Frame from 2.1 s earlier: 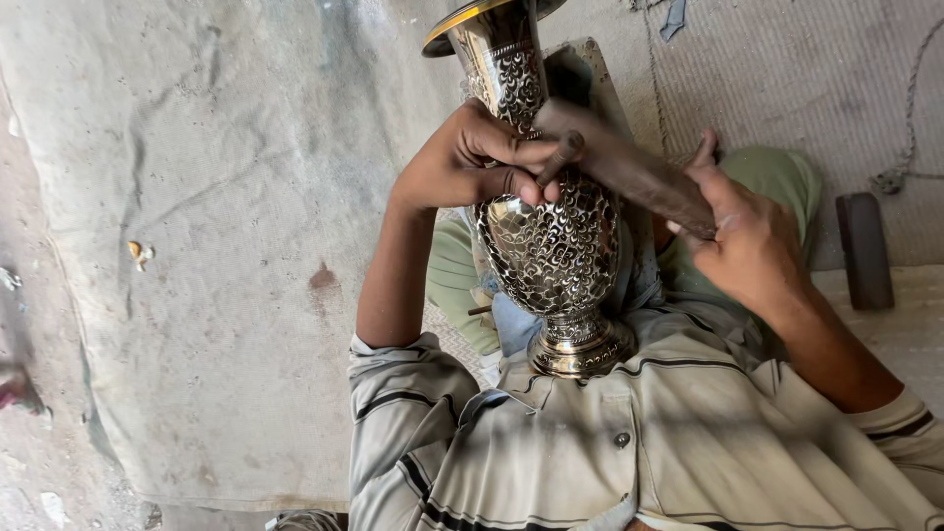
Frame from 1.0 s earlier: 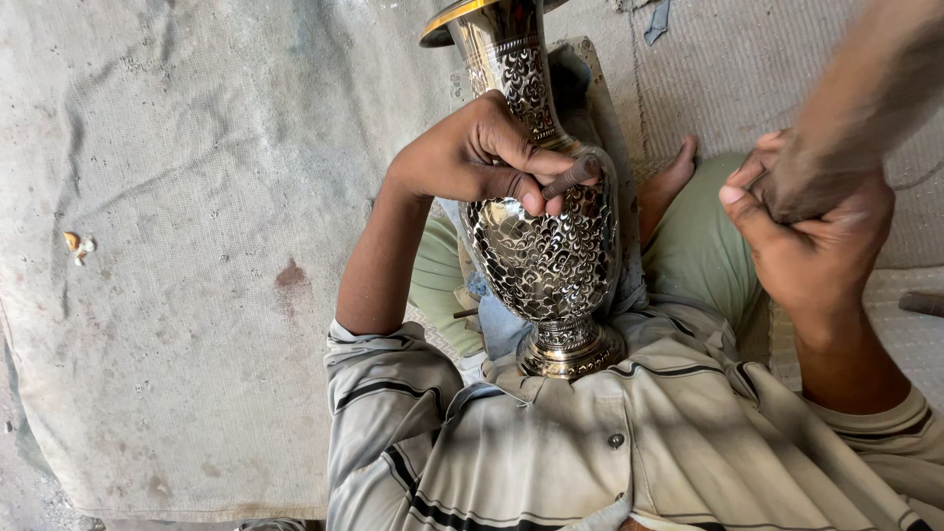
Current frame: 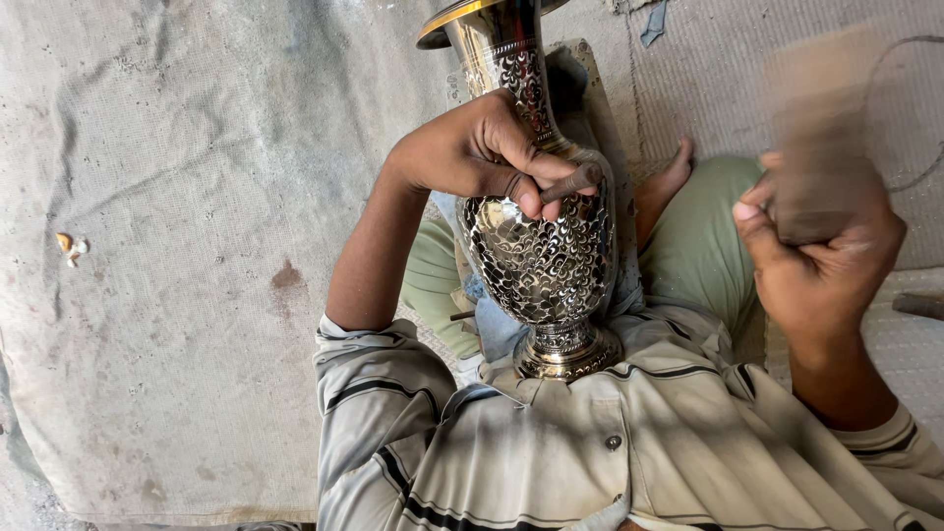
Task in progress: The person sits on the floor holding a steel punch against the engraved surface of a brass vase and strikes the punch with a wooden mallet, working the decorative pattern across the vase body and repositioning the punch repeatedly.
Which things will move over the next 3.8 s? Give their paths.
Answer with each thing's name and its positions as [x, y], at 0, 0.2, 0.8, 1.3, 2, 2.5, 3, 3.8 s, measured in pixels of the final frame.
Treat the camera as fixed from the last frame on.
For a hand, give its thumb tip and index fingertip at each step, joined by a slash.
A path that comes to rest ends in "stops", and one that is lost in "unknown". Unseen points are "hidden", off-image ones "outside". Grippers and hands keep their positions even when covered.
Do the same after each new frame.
steel punch: [568, 184] [568, 184] [596, 203] [592, 216] [603, 240] [609, 236] [610, 237] [601, 241]
flat wooden mallet: [822, 140] [797, 145] [670, 171] [735, 217] [675, 189] [766, 250] [860, 280] [854, 288]
left hand: [535, 212]/[580, 177] [533, 209]/[581, 174] [553, 227]/[612, 195] [552, 234]/[610, 210] [559, 252]/[630, 243] [564, 250]/[627, 232] [556, 248]/[625, 236] [552, 246]/[617, 240]
right hand: [748, 189]/[780, 159] [751, 198]/[784, 170] [724, 214]/[737, 174] [742, 229]/[765, 221] [711, 231]/[731, 200] [721, 220]/[756, 206] [714, 219]/[744, 210] [716, 222]/[746, 216]

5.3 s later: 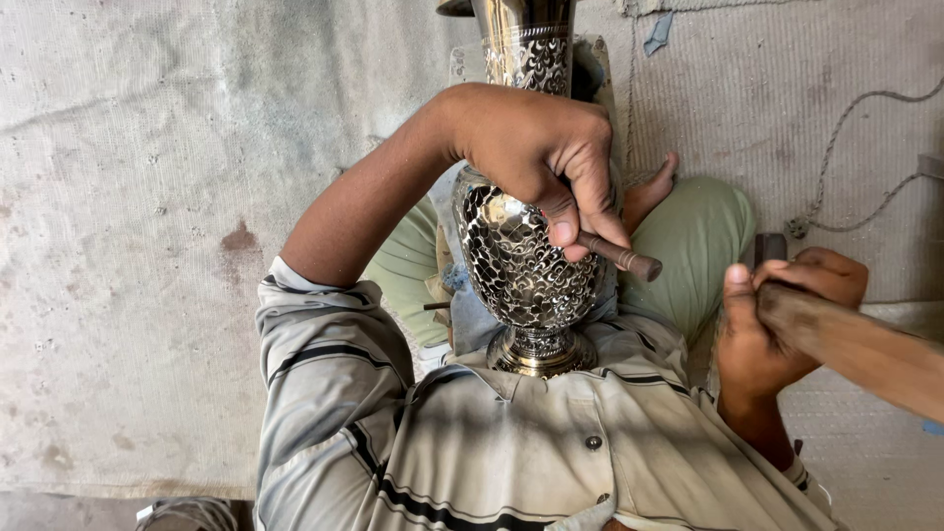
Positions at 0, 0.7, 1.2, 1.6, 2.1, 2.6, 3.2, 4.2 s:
engraved brass vase: [527, 221] [527, 221] [527, 221] [533, 229] [545, 249] stops
steel punch: [615, 254] [618, 271] [617, 193] [399, 71] [444, 46] [569, 196] [551, 202] [540, 223]
flat wooden mallet: [858, 347] [845, 397] [743, 208] [602, 200] [666, 161] [583, 202] [637, 194] [619, 216]
left hand: [563, 253]/[632, 255] [565, 263]/[631, 269] [589, 209]/[644, 188] [426, 77]/[388, 6] [472, 98]/[450, 11] [537, 215]/[583, 184] [536, 222]/[572, 194] [530, 231]/[565, 207]
right hand: [736, 267]/[776, 264] [731, 259]/[774, 271] [667, 267]/[689, 255] [571, 306]/[600, 234] [604, 255]/[628, 220] [615, 254]/[645, 216] [689, 210]/[696, 204] [717, 224]/[707, 214]

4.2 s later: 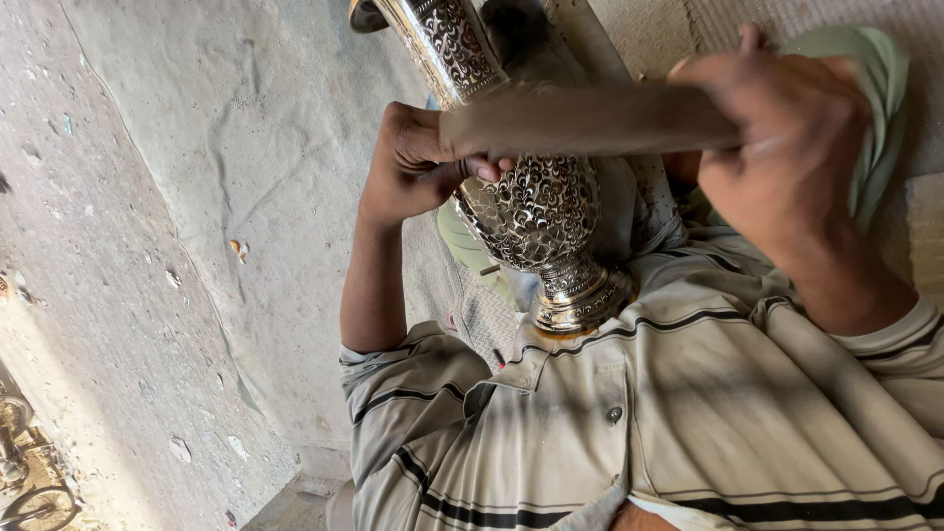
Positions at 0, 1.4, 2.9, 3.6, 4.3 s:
steel punch: [494, 159] [495, 133] [526, 143] [517, 123] [510, 128]
flat wooden mallet: [593, 121] [628, 82] [827, 61] [756, 44] [624, 94]
left hand: [497, 170]/[504, 135] [484, 158]/[494, 146] [489, 160]/[529, 133] [505, 158]/[522, 103] [507, 156]/[518, 105]
right hand: [731, 81]/[696, 76] [712, 89]/[704, 94] [714, 98]/[704, 94] [712, 80]/[725, 51] [719, 80]/[720, 78]

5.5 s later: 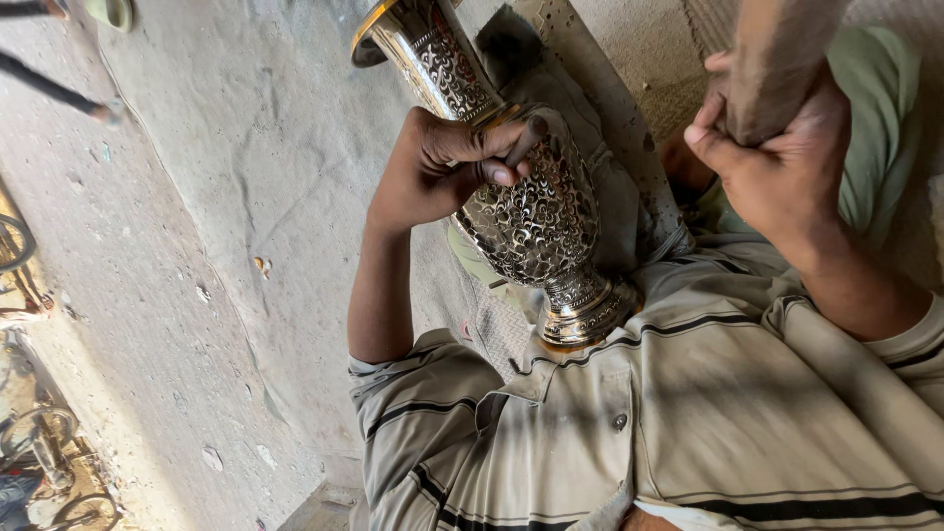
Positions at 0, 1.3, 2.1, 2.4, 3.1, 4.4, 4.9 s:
steel punch: [524, 145] [480, 152] [471, 172] [468, 166] [466, 169] [463, 171] [455, 160]
flat wooden mallet: [779, 59] [572, 101] [464, 120] [387, 71] [470, 115] [474, 109] [465, 33]
left hand: [512, 175]/[527, 127] [492, 175]/[461, 139] [492, 180]/[448, 157] [492, 182]/[448, 152] [490, 177]/[453, 153] [489, 181]/[458, 157] [477, 177]/[459, 161]
right hand: [705, 111]/[717, 103] [687, 97]/[641, 51] [600, 31]/[551, 22] [596, 34]/[543, 1] [588, 36]/[563, 22] [619, 44]/[557, 9] [633, 19]/outside

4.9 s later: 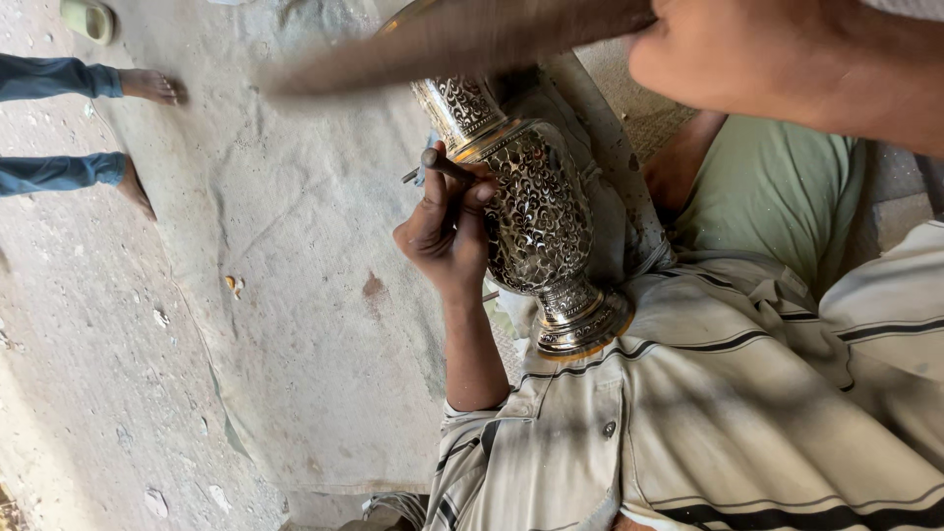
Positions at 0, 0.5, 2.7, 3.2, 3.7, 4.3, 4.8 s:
steel punch: [448, 168] [450, 155] [453, 142] [452, 140] [454, 138] [458, 140] [433, 191]
flat wooden mallet: [465, 44] [506, 61] outside [444, 54] [414, 44] [389, 12] [544, 57]
left hand: [468, 186]/[454, 168] [472, 179]/[436, 142] [482, 161]/[430, 129] [480, 162]/[429, 131] [483, 165]/[433, 131] [485, 162]/[438, 132] [481, 199]/[418, 172]
right hand: [624, 40]/[623, 21] [647, 37]/[630, 6] outside outside outside [583, 1]/outside [676, 42]/outside

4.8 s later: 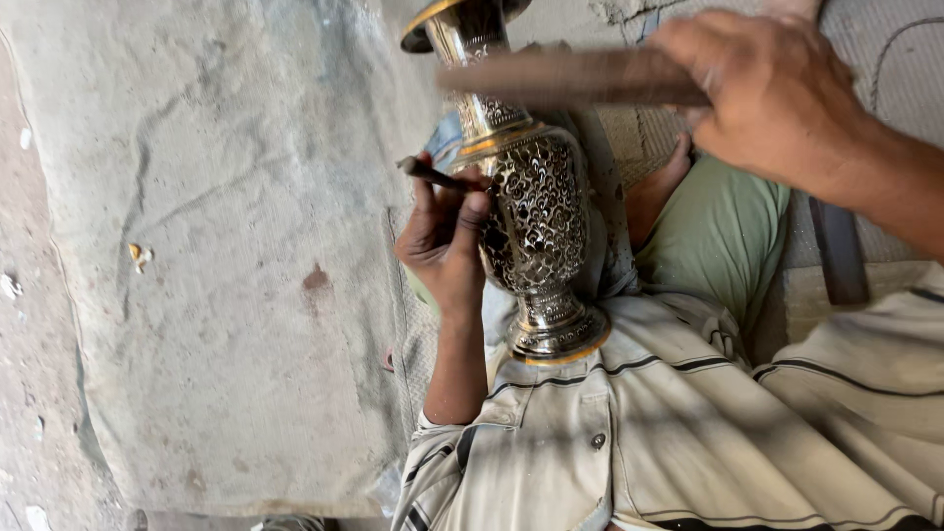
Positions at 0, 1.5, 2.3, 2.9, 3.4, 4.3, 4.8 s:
steel punch: [438, 177] [484, 192] [484, 191] [487, 188] [480, 190] [469, 189] [470, 189]
flat wooden mallet: [575, 77] [454, 69] [481, 114] [487, 117] [457, 110] [409, 100] [440, 97]
left hand: [483, 196]/[428, 154] [500, 203]/[475, 174] [504, 202]/[471, 173] [505, 200]/[480, 172] [503, 201]/[464, 172] stops
right hand: [689, 95]/[654, 41] [643, 74]/[622, 45] [647, 89]/[604, 67] [642, 92]/[599, 56] unknown

